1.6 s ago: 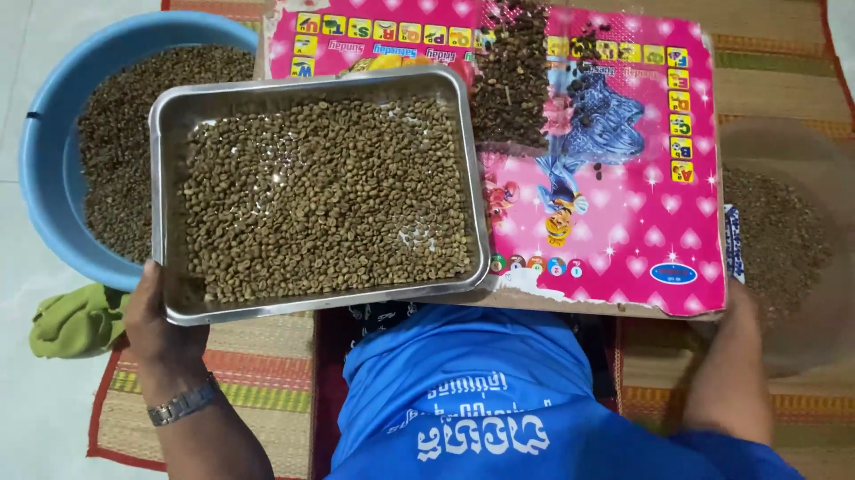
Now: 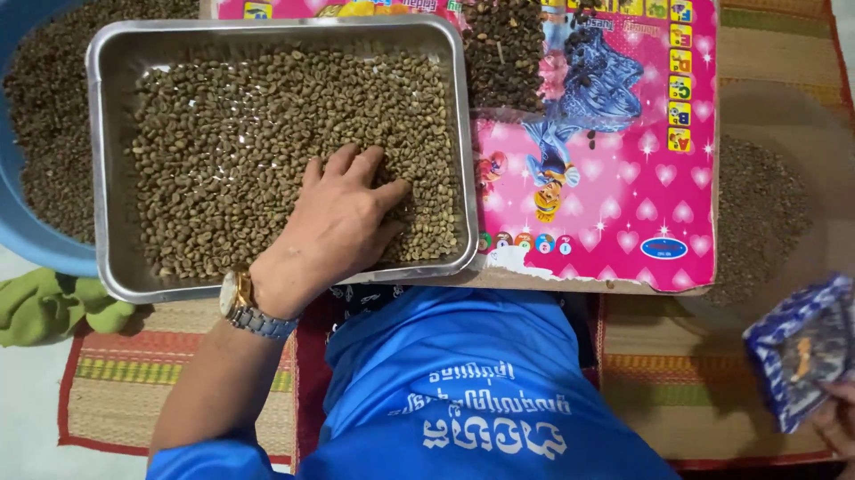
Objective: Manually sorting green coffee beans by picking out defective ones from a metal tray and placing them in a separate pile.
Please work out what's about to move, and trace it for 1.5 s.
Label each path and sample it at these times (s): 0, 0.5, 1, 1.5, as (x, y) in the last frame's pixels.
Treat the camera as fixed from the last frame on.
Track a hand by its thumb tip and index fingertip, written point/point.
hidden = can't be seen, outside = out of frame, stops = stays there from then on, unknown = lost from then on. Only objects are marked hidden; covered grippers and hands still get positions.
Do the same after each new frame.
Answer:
blue and white patterned square dish: (803, 352) (704, 396) (662, 368) (668, 371)
right hand: (812, 410)/(818, 377) (722, 425)/(710, 415) (668, 397)/(658, 388) (733, 236)/(763, 214)

